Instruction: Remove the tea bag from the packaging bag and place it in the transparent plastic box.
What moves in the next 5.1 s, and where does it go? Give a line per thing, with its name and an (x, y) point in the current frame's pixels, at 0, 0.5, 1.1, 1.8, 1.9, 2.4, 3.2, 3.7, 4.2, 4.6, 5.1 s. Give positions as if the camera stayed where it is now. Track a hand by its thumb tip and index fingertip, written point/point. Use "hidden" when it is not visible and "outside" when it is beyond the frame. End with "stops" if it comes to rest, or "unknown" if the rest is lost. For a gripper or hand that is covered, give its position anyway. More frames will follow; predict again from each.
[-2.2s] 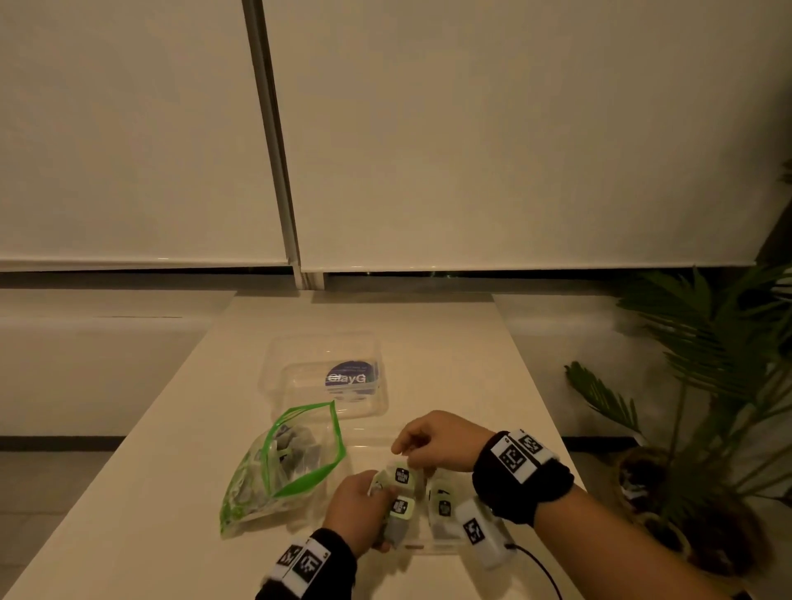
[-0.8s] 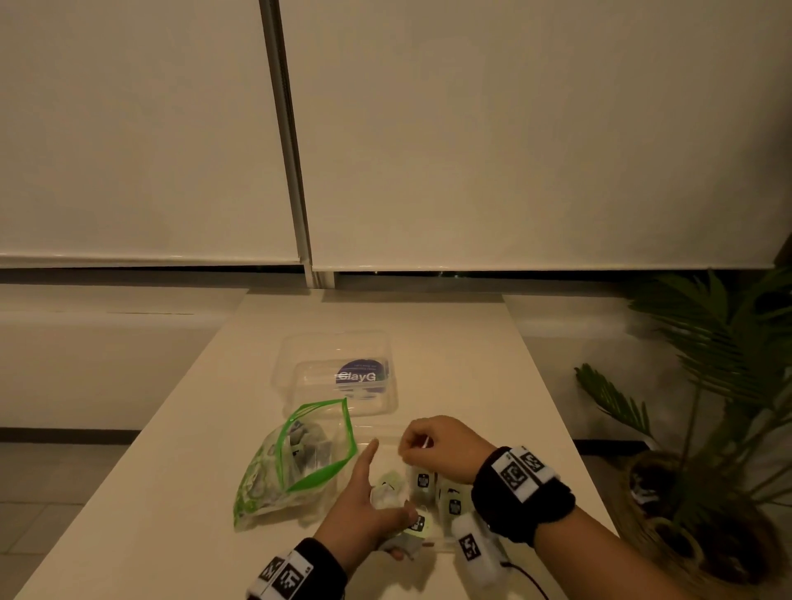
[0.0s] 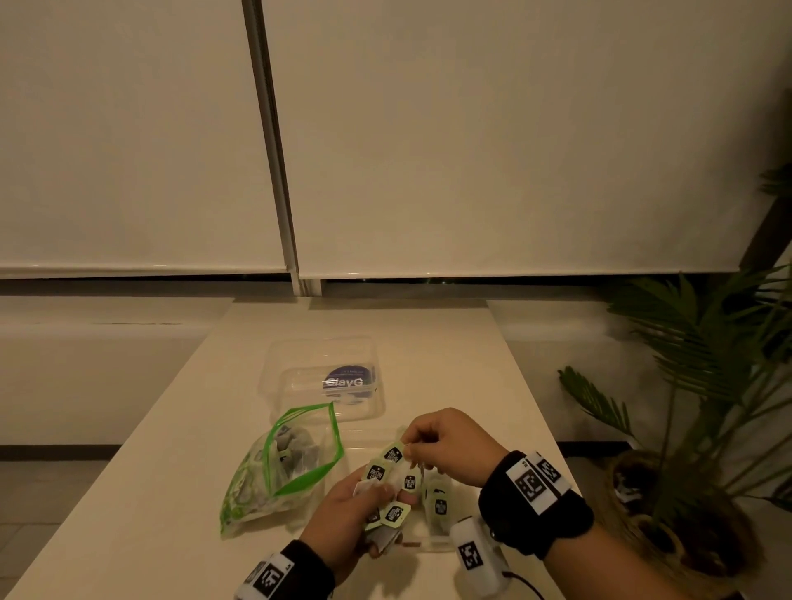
tea bag with green tag: (382, 471) (382, 490) (407, 479) (405, 499) (406, 499) (405, 483) hidden hidden hidden hidden hidden
tea bag with green tag: (389, 523) (381, 540) (371, 530) hidden hidden hidden (393, 491) (403, 481) (421, 464) (442, 475) (410, 487)
tea bag with green tag: hidden hidden hidden hidden hidden hidden (379, 477) (365, 458) (368, 482) (395, 481) hidden
left hand: (394, 494)/(406, 485) (401, 526)/(391, 467) (396, 484)/(408, 473) (391, 499)/(390, 493) (397, 510)/(406, 510) (394, 513)/(407, 510) (376, 415)/(398, 430) (388, 474)/(404, 463) (372, 484)/(377, 470) (404, 477)/(402, 475) (384, 493)/(379, 476)
right hand: (404, 448)/(402, 453) (394, 476)/(393, 477) (413, 458)/(411, 463) (417, 484)/(415, 489) (417, 479)/(415, 484) (418, 464)/(414, 458) (400, 489)/(403, 476) (416, 485)/(415, 442) (433, 480)/(421, 453) (435, 469)/(431, 451) (419, 470)/(427, 477)

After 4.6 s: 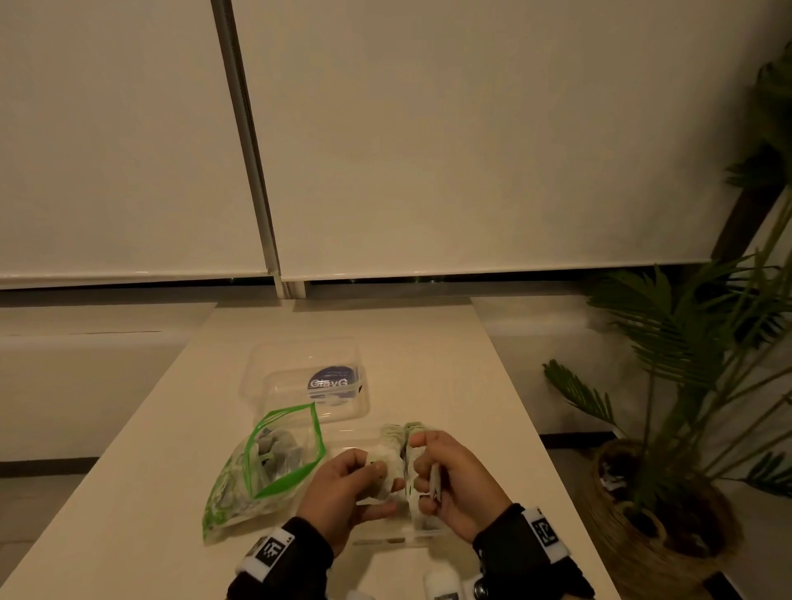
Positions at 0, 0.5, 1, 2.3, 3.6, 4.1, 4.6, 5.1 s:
tea bag with green tag: (420, 469) (391, 483) (391, 499) (389, 510) stops
tea bag with green tag: (375, 478) hidden hidden (368, 466) (318, 448) (333, 433) (361, 448) (369, 433)
left hand: (384, 474)/(382, 472) (365, 490)/(360, 474) (403, 519)/(401, 509) (351, 469)/(354, 478) (321, 431)/(318, 444) (334, 417)/(346, 424) (350, 448)/(352, 436) (356, 420)/(354, 437)
right hand: (414, 464)/(409, 446) (400, 466)/(409, 473) (396, 472)/(396, 472) (407, 438)/(413, 442) (405, 454)/(388, 436) (419, 473)/(407, 478) (407, 459)/(394, 421) (376, 496)/(371, 493)

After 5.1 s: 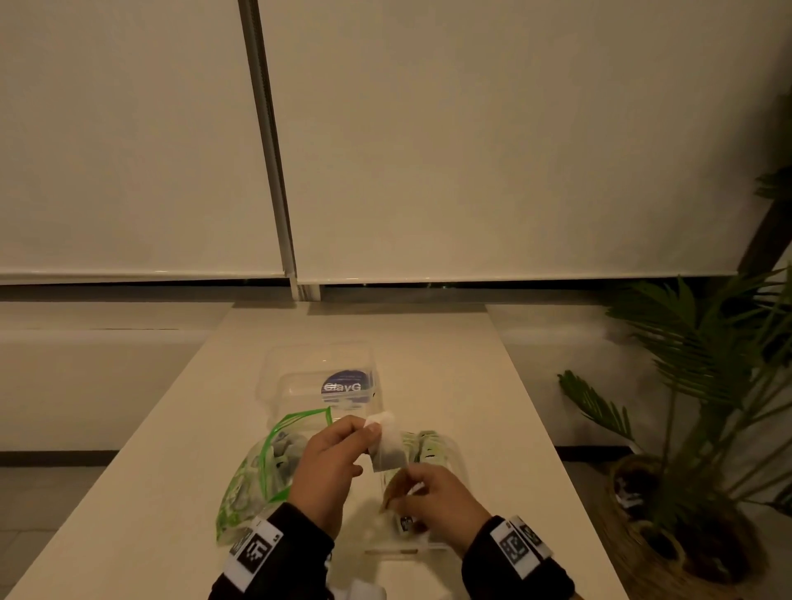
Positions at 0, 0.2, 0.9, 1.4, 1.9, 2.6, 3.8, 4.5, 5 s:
tea bag with green tag: (386, 442) (383, 456) (381, 471) (389, 472) (381, 475) (406, 483) (396, 502) (405, 509) (405, 509)
left hand: (374, 428)/(372, 445) (378, 439)/(377, 461) (377, 451)/(374, 460) (385, 454)/(377, 471) (372, 458)/(387, 465) (401, 495)/(397, 496) (405, 501)/(378, 472) (407, 502)/(386, 468) (409, 490)/(385, 455)
right hand: (391, 505)/(386, 502) (401, 446)/(393, 447) (377, 435)/(374, 434) (390, 415)/(389, 418) (387, 467)/(388, 467) (417, 469)/(408, 471) (413, 481)/(401, 484) (434, 441)/(449, 439) (445, 432)/(453, 427)

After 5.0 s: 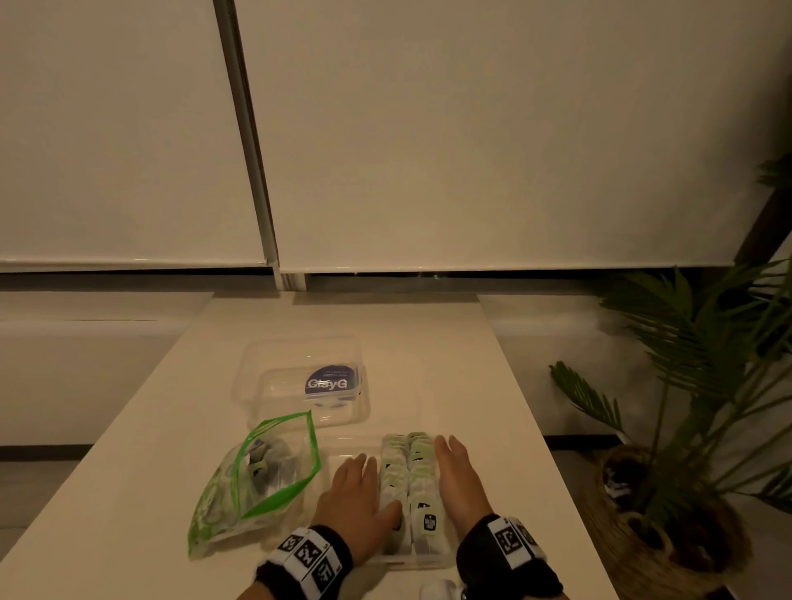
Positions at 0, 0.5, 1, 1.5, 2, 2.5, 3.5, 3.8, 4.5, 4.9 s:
tea bag with green tag: hidden hidden hidden (307, 438) (383, 487) (374, 508) (385, 552) (391, 527) (404, 508) (398, 532)
tea bag with green tag: hidden hidden hidden hidden hidden (361, 525) (344, 551) (337, 552) hidden hidden
left hand: (397, 499)/(372, 460) (256, 463)/(268, 433) (246, 456)/(264, 424) (284, 437)/(272, 400) (374, 508)/(393, 483) (380, 511)/(397, 506) (368, 491)/(407, 533) (351, 543)/(380, 532) (376, 527)/(393, 516) (392, 538)/(379, 534)
right hand: (435, 437)/(444, 430) (271, 476)/(260, 467) (258, 457)/(263, 449) (310, 440)/(306, 447) (392, 502)/(375, 500) (399, 509)/(374, 465) (385, 530)/(357, 505) (396, 518)/(399, 518) (415, 502)/(411, 502) (405, 528)/(407, 530)

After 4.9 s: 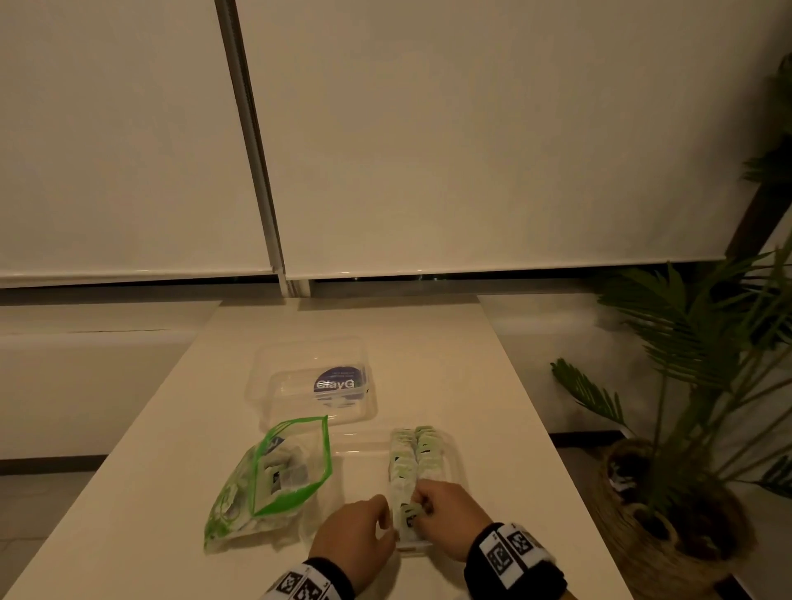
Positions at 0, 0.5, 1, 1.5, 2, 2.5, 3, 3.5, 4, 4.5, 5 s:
tea bag with green tag: hidden hidden hidden hidden hidden hidden (387, 459) (409, 441) (360, 532) (377, 528) (422, 462)
left hand: (403, 524)/(390, 521) (404, 529)/(386, 517) (391, 504)/(377, 522) (399, 518)/(381, 514) (396, 495)/(378, 472) (391, 485)/(377, 461) (386, 467)/(397, 446) (374, 463)/(386, 481) (368, 456)/(383, 481) (385, 452)/(403, 473) (392, 514)/(399, 528)
right hand: (415, 515)/(417, 515) (435, 492)/(435, 491) (412, 502)/(420, 503) (449, 479)/(448, 465) (453, 485)/(446, 473) (452, 482)/(444, 455) (377, 468)/(377, 464) (421, 431)/(403, 446) (380, 504)/(377, 522) (376, 504)/(361, 511) (417, 437)/(408, 447)

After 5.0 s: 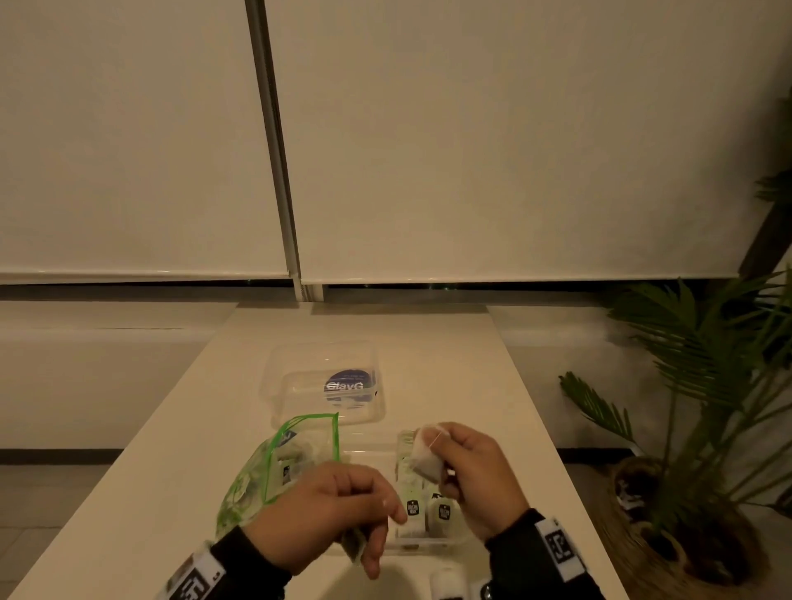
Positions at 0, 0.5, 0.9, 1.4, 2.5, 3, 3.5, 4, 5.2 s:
tea bag with green tag: (427, 456) (409, 462) (420, 438) (413, 481) (409, 505) (400, 505) (402, 493) (399, 485) (386, 447)
left hand: (397, 501)/(404, 516) (409, 505)/(402, 488) (394, 530)/(395, 516) (381, 476)/(379, 470) (395, 481)/(396, 488) (374, 479)/(381, 490) (382, 470)/(397, 478) (391, 464)/(396, 468) (397, 470)/(391, 458)
right hand: (423, 434)/(414, 444) (406, 436)/(414, 450) (422, 424)/(419, 438) (403, 455)/(416, 478) (405, 485)/(399, 500) (399, 479)/(397, 499) (402, 459)/(392, 489) (404, 458)/(409, 498) (394, 439)/(393, 436)

